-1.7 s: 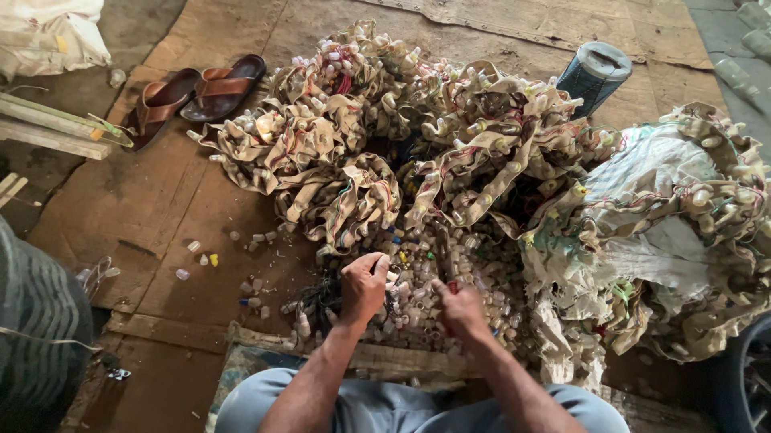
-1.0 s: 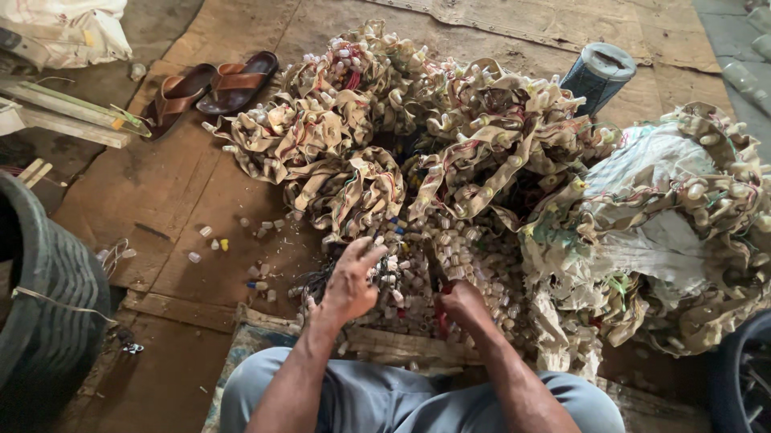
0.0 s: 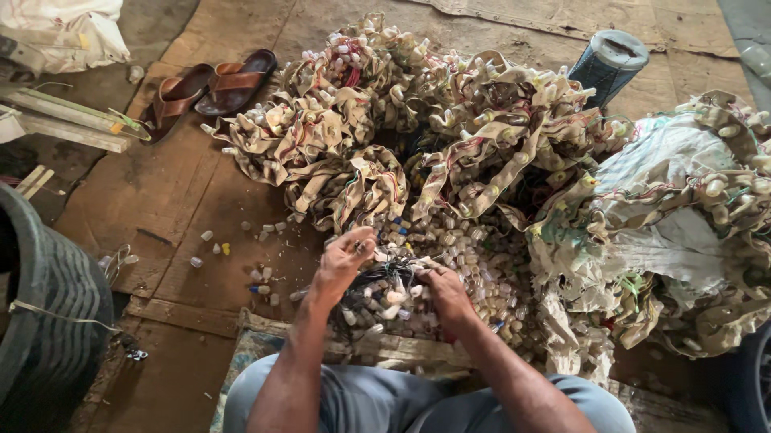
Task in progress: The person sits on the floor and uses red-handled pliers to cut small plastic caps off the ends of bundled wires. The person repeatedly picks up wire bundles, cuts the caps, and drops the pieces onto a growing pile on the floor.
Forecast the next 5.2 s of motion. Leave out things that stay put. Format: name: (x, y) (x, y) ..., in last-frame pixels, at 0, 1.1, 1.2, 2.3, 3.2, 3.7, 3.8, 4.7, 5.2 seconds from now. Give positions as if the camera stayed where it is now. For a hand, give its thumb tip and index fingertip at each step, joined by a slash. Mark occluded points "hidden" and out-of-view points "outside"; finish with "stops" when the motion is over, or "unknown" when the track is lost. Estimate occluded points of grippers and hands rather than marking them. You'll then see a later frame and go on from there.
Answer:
dark wire bundle with plastic caps: (379, 286) (391, 291) (389, 297) (336, 293) (339, 299) (336, 292) stops
left hand: (373, 245)/(372, 229) (379, 272)/(378, 282) (384, 280)/(386, 286) (402, 292)/(404, 289) (400, 289)/(407, 279) (400, 281)/(405, 271) (401, 289)/(406, 269) (407, 294)/(411, 271) (406, 277)/(407, 272)
right hand: (420, 267)/(412, 271) (427, 292)/(467, 250) (423, 290)/(461, 248) (417, 272)/(419, 296) (419, 274)/(419, 277) (435, 270)/(437, 247) (419, 277)/(420, 264) (418, 275)/(416, 276) (422, 271)/(419, 278)

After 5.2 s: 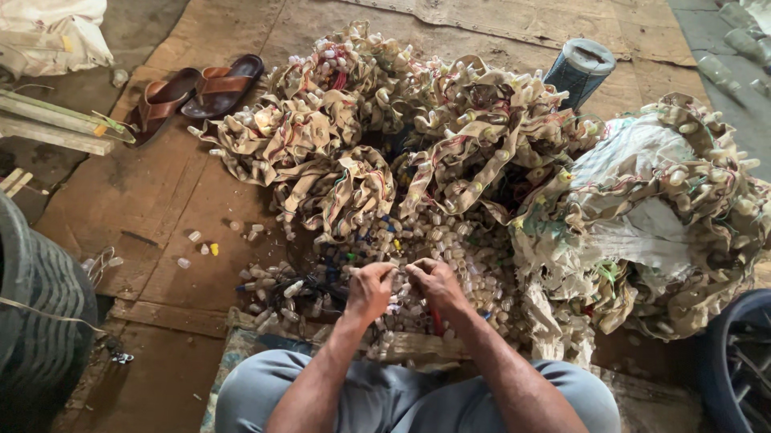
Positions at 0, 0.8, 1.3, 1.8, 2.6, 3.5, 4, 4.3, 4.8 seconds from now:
red-handled pliers: (435, 316) (436, 300) (429, 325) (420, 323) (442, 318) (440, 332) outside stops
left hand: (395, 271)/(396, 267) (388, 276)/(386, 270) (382, 265)/(381, 261) (385, 264)/(383, 260) (389, 266)/(388, 263) (353, 280)/(349, 268) (377, 298)/(371, 293) (385, 299)/(389, 295) (387, 297)/(390, 297)
right hand: (411, 266)/(408, 272) (433, 298)/(443, 307) (432, 324)/(436, 332) (419, 323)/(429, 327) (434, 285)/(436, 299) (439, 309)/(446, 314) (421, 286)/(421, 279) (397, 297)/(397, 289) (409, 278)/(412, 300)

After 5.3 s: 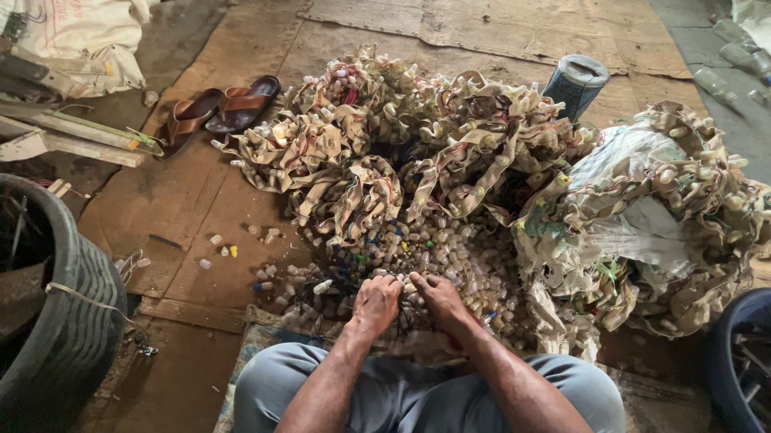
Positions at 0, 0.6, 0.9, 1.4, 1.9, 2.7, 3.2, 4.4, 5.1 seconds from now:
red-handled pliers: (462, 324) (462, 324) (462, 324) (462, 324) (462, 324) (462, 324) (432, 317) (388, 335) (388, 308)
left hand: (394, 291)/(398, 289) (395, 292)/(398, 289) (389, 293)/(397, 284) (388, 299)/(395, 288) (388, 293)/(392, 289) (397, 296)/(404, 277) (400, 286)/(401, 278) (395, 269)/(393, 276) (385, 263)/(389, 265)
right hand: (412, 281)/(413, 290) (413, 285)/(413, 285) (436, 280)/(435, 259) (406, 289)/(410, 287) (413, 286)/(413, 286) (415, 276)/(414, 277) (440, 306)/(453, 292) (430, 329)/(425, 321) (394, 345)/(386, 335)

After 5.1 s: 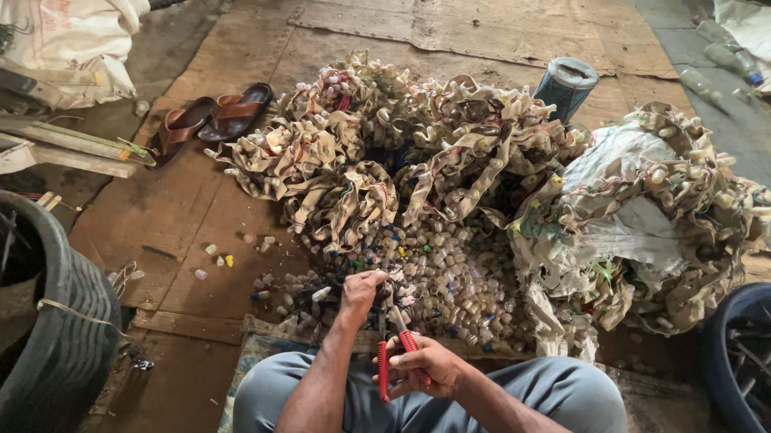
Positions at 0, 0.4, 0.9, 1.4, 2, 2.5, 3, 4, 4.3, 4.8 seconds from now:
red-handled pliers: (394, 337) (397, 333) (402, 339) (431, 306) (493, 274) (477, 275) (463, 290) (464, 321) stops
dark wire bundle with plastic caps: (346, 295) (345, 294) (342, 295) (367, 285) (355, 288) (359, 257) (351, 258) (383, 285) (378, 285) (357, 272)
left hand: (382, 273)/(386, 274) (382, 272)/(387, 272) (381, 273)/(385, 269) (361, 254)/(357, 255) (390, 274)/(389, 266) (344, 240)/(348, 237) (324, 232)/(326, 241) (357, 254)/(365, 249) (355, 267)/(355, 255) (367, 281)/(370, 261)
right hand: (394, 357)/(385, 347) (392, 351)/(391, 339) (392, 327)/(390, 350) (424, 306)/(424, 323) (487, 279)/(488, 285) (475, 283)/(476, 296) (464, 300)/(471, 316) (419, 342)/(441, 307) (432, 302)/(432, 296) (420, 316)/(421, 300)

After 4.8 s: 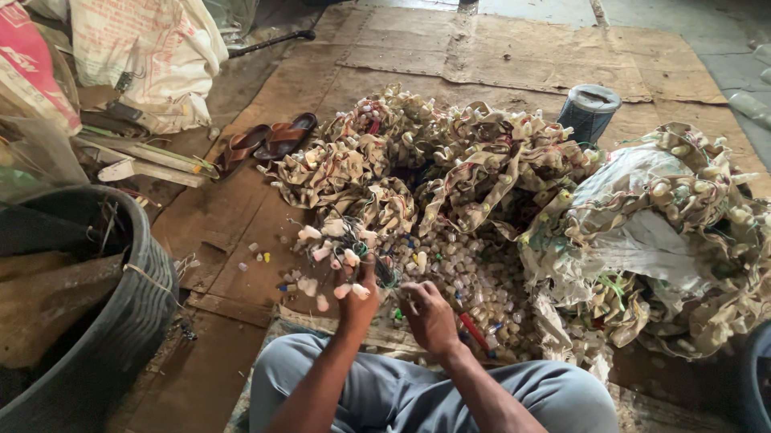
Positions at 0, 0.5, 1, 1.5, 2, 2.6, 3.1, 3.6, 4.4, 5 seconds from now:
dark wire bundle with plastic caps: (358, 262) (358, 262) (376, 263) (387, 280) (369, 287) (368, 285) (363, 276) stops
left hand: (367, 272)/(368, 254) (371, 269)/(362, 249) (357, 243)/(364, 243) (382, 276)/(374, 273) (367, 275)/(374, 284) (388, 280)/(382, 282) (385, 279)/(376, 265) (388, 284)/(394, 273) stops
right hand: (404, 299)/(406, 286) (421, 287)/(437, 262) (431, 294)/(425, 275) (413, 287)/(412, 286) (390, 296)/(397, 279) (396, 290)/(396, 286) (393, 273)/(392, 275) (409, 267)/(404, 286) (405, 274)/(403, 280) (409, 269)/(409, 264)

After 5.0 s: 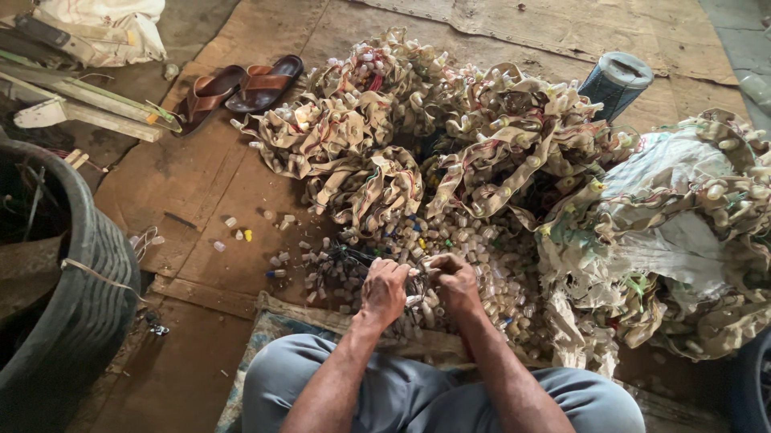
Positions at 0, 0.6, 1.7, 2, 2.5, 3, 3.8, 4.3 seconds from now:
red-handled pliers: (466, 344) (466, 344) (471, 296) (451, 309) (438, 310) (434, 306) (450, 297) (455, 299)
left hand: (401, 279)/(407, 275) (398, 275)/(395, 263) (407, 273)/(403, 273) (404, 269)/(401, 268) (403, 268)/(400, 268) (401, 274)/(403, 270) (411, 273)/(399, 267) (430, 265)/(420, 253)
right hand: (430, 268)/(430, 262) (425, 268)/(422, 271) (467, 315)/(468, 322) (452, 330)/(459, 327) (442, 331)/(449, 326) (437, 328)/(441, 313) (447, 305)/(443, 304) (447, 306)/(451, 315)

